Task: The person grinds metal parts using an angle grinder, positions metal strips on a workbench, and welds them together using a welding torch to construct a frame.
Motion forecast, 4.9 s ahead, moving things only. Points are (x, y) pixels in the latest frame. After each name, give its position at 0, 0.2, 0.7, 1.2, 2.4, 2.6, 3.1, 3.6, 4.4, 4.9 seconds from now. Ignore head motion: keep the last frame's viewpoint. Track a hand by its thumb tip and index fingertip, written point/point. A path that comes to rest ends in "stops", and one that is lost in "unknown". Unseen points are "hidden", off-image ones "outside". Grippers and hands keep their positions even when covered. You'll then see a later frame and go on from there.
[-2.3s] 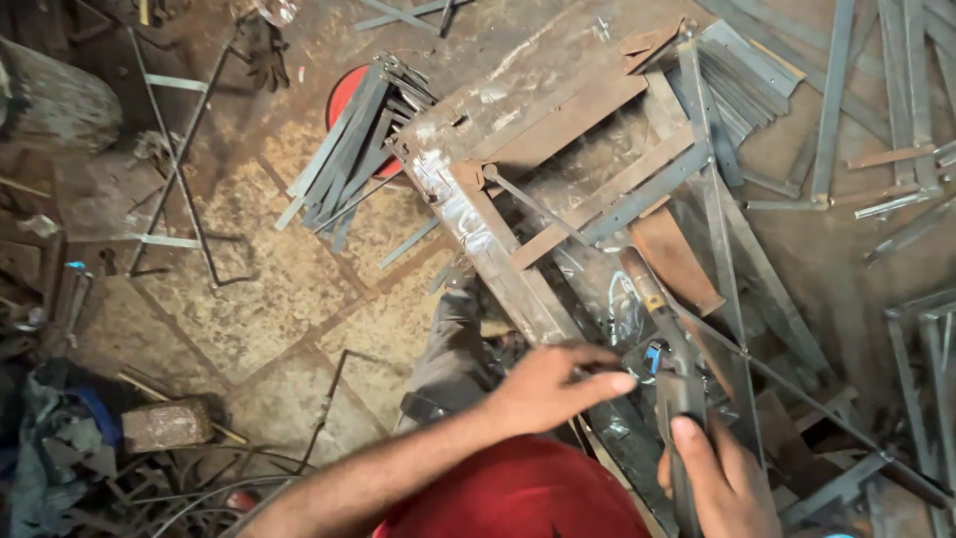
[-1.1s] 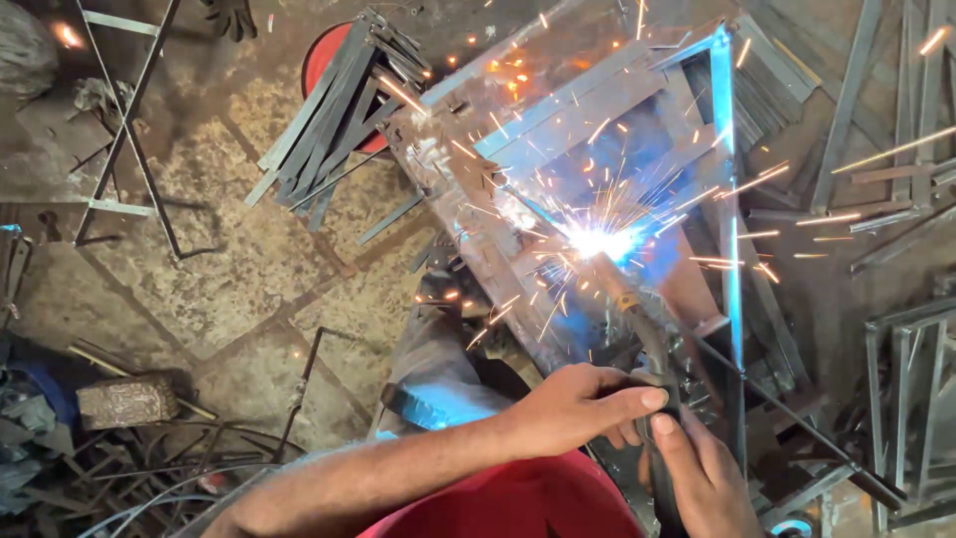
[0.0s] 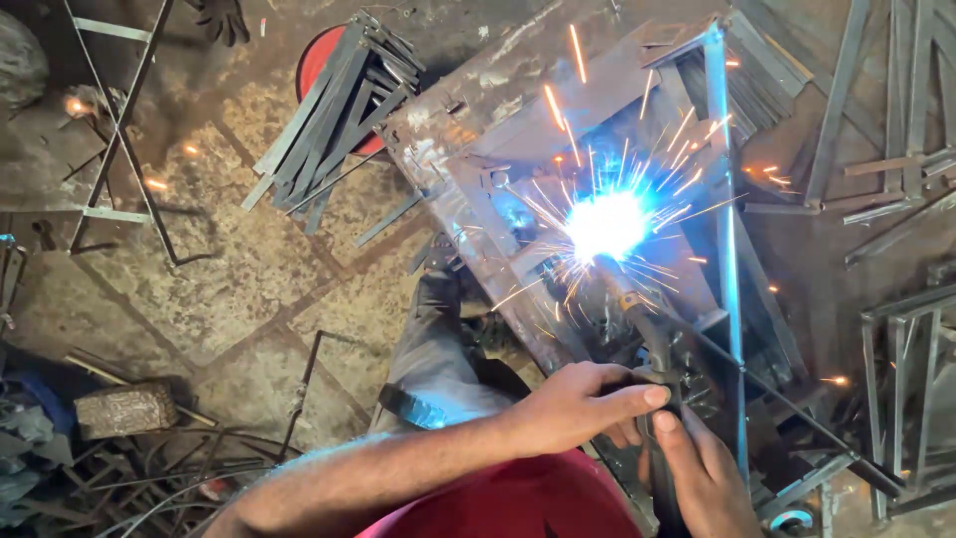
welding torch with black handle: (662, 374) (662, 373) (665, 377) (664, 374) (672, 381) (704, 392) (759, 375) (739, 373) (733, 377) (729, 383)
left hand: (658, 397)/(658, 401) (658, 397)/(656, 402) (663, 400)/(666, 400) (659, 396)/(658, 398) (668, 403)/(666, 404) (695, 416)/(686, 401) (760, 411)/(727, 389) (754, 402)/(729, 396) (745, 408)/(708, 411) (751, 407)/(721, 402)
right hand: (669, 428)/(670, 402) (651, 451)/(673, 409) (670, 418)/(667, 396) (669, 418)/(662, 403) (669, 422)/(665, 410) (688, 432)/(680, 411) (746, 417)/(706, 439) (727, 418)/(698, 437) (723, 423)/(680, 432) (720, 424)/(682, 432)

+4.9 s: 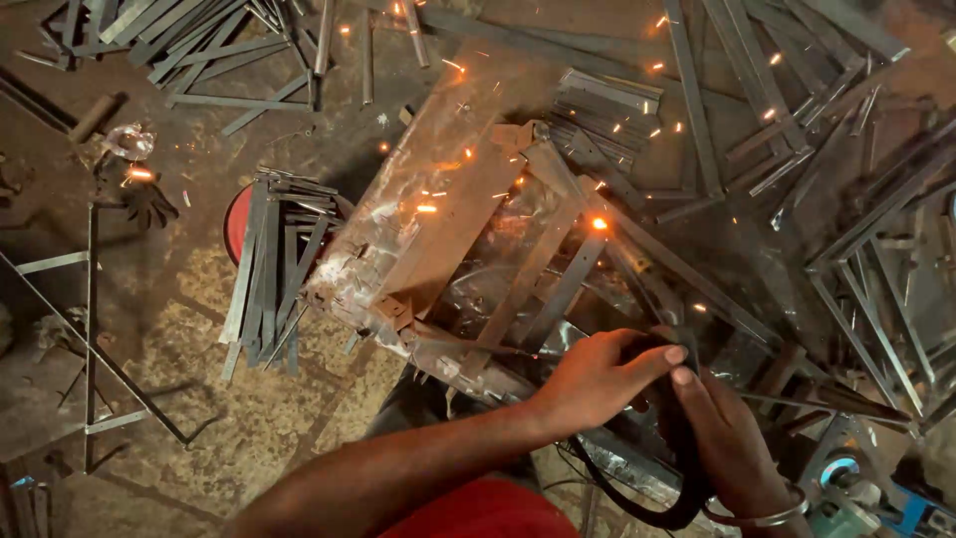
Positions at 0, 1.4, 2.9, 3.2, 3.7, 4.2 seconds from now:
welding torch with black handle: (671, 332) (665, 332) (658, 338) (658, 339) (660, 340) (838, 532)
left hand: (677, 351)/(667, 353) (666, 359)/(655, 370) (662, 361)/(649, 375) (661, 361)/(652, 377) (659, 363)/(650, 366) (634, 401)/(627, 399)
right hand: (686, 370)/(664, 391) (673, 372)/(645, 366) (669, 377)/(645, 388) (667, 379)/(642, 385) (667, 378)/(642, 376) outside

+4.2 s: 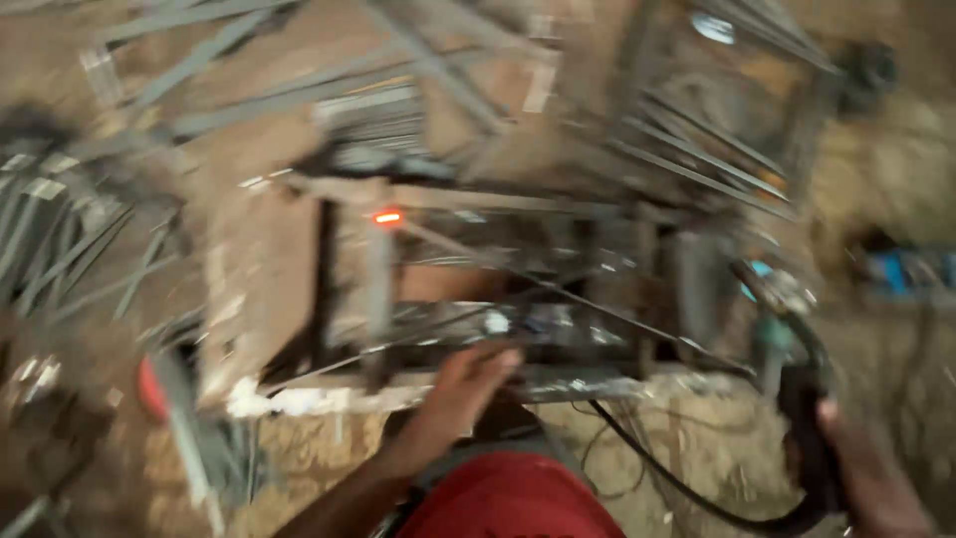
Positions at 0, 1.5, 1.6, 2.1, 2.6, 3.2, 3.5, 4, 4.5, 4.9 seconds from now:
X-shaped steel frame: (550, 287) (550, 287) (550, 287) (550, 287) (550, 287) (550, 287) (567, 319) (595, 301) (584, 111) (568, 273)
left hand: (510, 359)/(523, 358) (438, 384)/(429, 369) (448, 375)/(438, 365) (456, 355)/(447, 351) (360, 382)/(345, 378) (301, 385)/(284, 358) (279, 389)/(253, 383) (248, 386)/(220, 383) outside outside
right hand: (829, 408)/(795, 427) (743, 386)/(731, 366) (684, 400)/(681, 374) (725, 360)/(734, 343) (735, 327)/(726, 324) (708, 266)/(708, 260) (708, 285)/(700, 276) (769, 265)/(758, 255) unknown

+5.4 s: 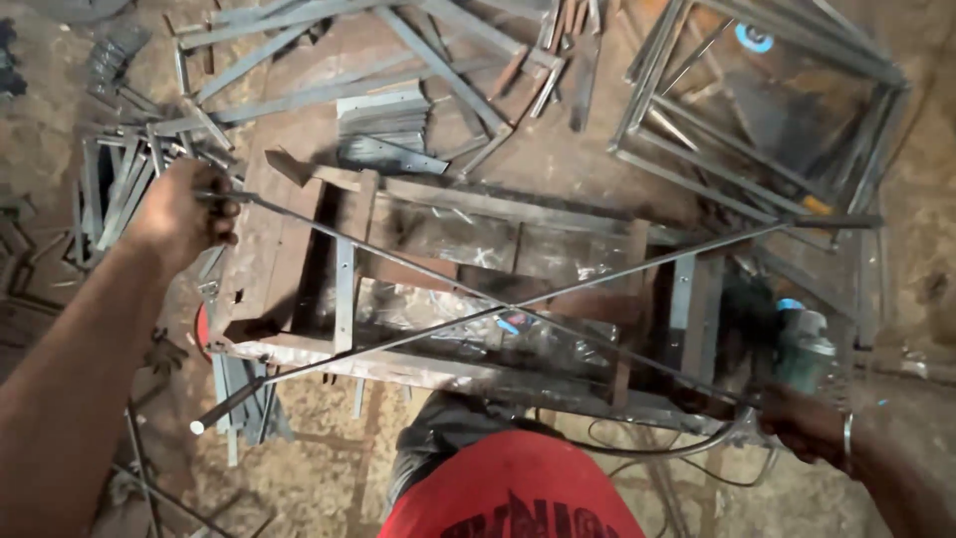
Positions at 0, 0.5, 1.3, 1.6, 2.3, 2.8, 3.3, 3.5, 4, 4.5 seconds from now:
welding torch with black handle: hidden hidden (772, 333) (772, 333) (772, 333) (772, 333) (772, 333) (766, 314) (782, 318) (772, 371)
X-shaped steel frame: (505, 306) (507, 310) (481, 296) (488, 284) (489, 273) (492, 267) (581, 231) stops
left hand: (202, 165)/(224, 189) (199, 146)/(223, 176) (158, 159)/(186, 179) (160, 208)/(186, 210) (167, 200)/(198, 202) (148, 200)/(182, 208) (210, 324)/(209, 314) (228, 342)/(224, 331) (338, 348)/(335, 330) (563, 336)/(546, 316)
right hand: (760, 415)/(754, 402) (749, 418)/(742, 400) (706, 393)/(700, 385) (710, 357)/(712, 351) (711, 354)/(720, 354) (757, 366)/(775, 365) (720, 347)/(753, 342) (718, 333)/(750, 320) (761, 349)/(794, 347) (745, 431)/(735, 424)

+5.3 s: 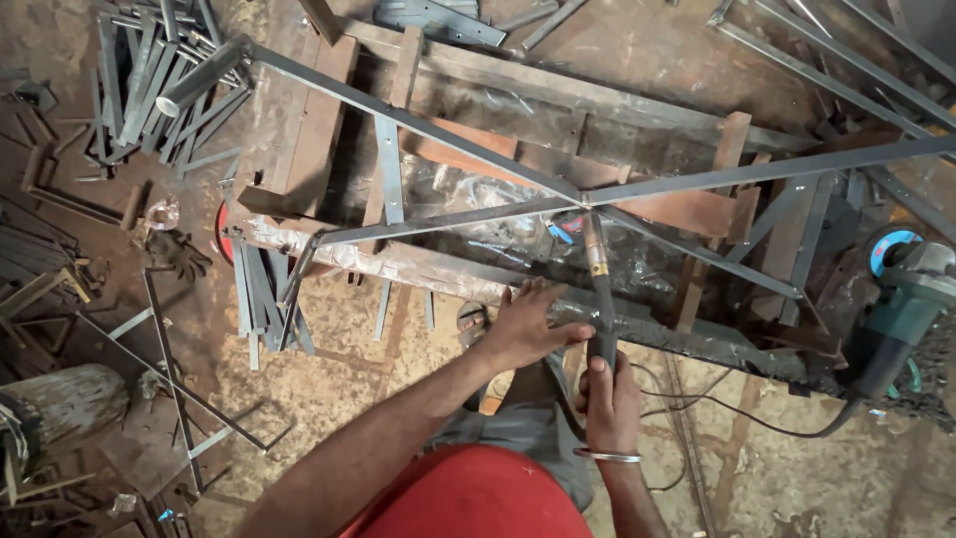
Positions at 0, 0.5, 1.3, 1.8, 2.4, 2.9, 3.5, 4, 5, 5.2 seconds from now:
welding torch with black handle: (603, 321) (602, 316) (599, 319) (603, 317) (606, 318) (603, 321) (598, 314) (435, 334) (310, 289) (309, 286)
left hand: (588, 339)/(560, 286) (587, 333)/(559, 286) (588, 333)/(556, 286) (586, 330)/(559, 286) (590, 328)/(568, 290) (590, 329)/(572, 285) (590, 322)/(581, 299) (523, 328)/(548, 303) (437, 258)/(483, 252) (436, 257)/(482, 251)
right hand: (600, 357)/(591, 358) (597, 353)/(589, 358) (600, 356)/(590, 357) (601, 351)/(590, 358) (601, 353)/(592, 351) (603, 352)/(594, 352) (607, 350)/(600, 343) (551, 340)/(558, 346) (451, 258)/(507, 274) (450, 257)/(509, 273)

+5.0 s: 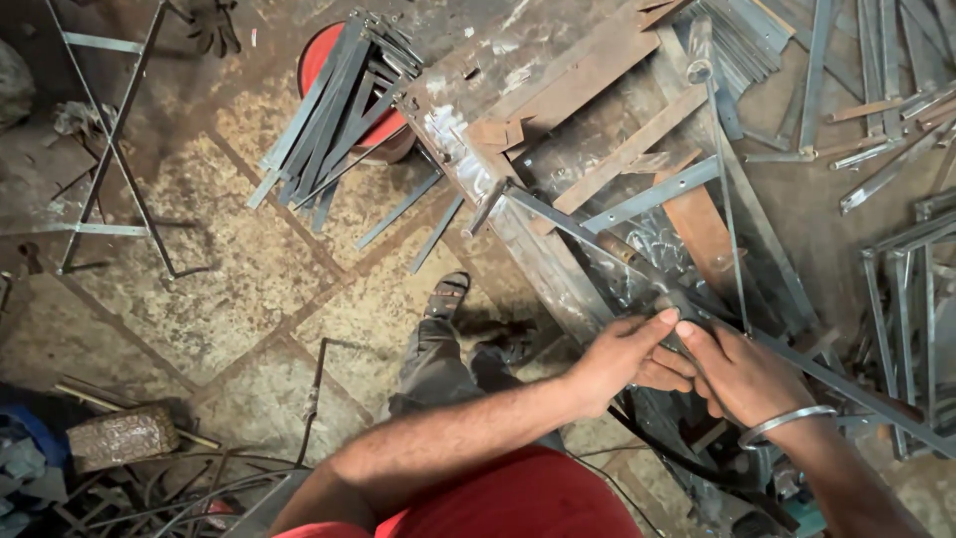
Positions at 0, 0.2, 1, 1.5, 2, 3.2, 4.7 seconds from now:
welding torch with black handle: (680, 303) (679, 301) (682, 296) (683, 293) (682, 290) (681, 288) (707, 317)
left hand: (667, 312)/(687, 334) (668, 311)/(690, 334) (673, 303)/(694, 330) (676, 302)/(696, 329) (674, 300)/(693, 327) (673, 298)/(696, 325) (693, 336)/(714, 348)
right hand: (680, 325)/(696, 369) (678, 323)/(700, 371) (688, 316)/(716, 379) (693, 315)/(719, 374) (690, 313)/(714, 365) (689, 311)/(714, 369) (721, 356)/(713, 379)

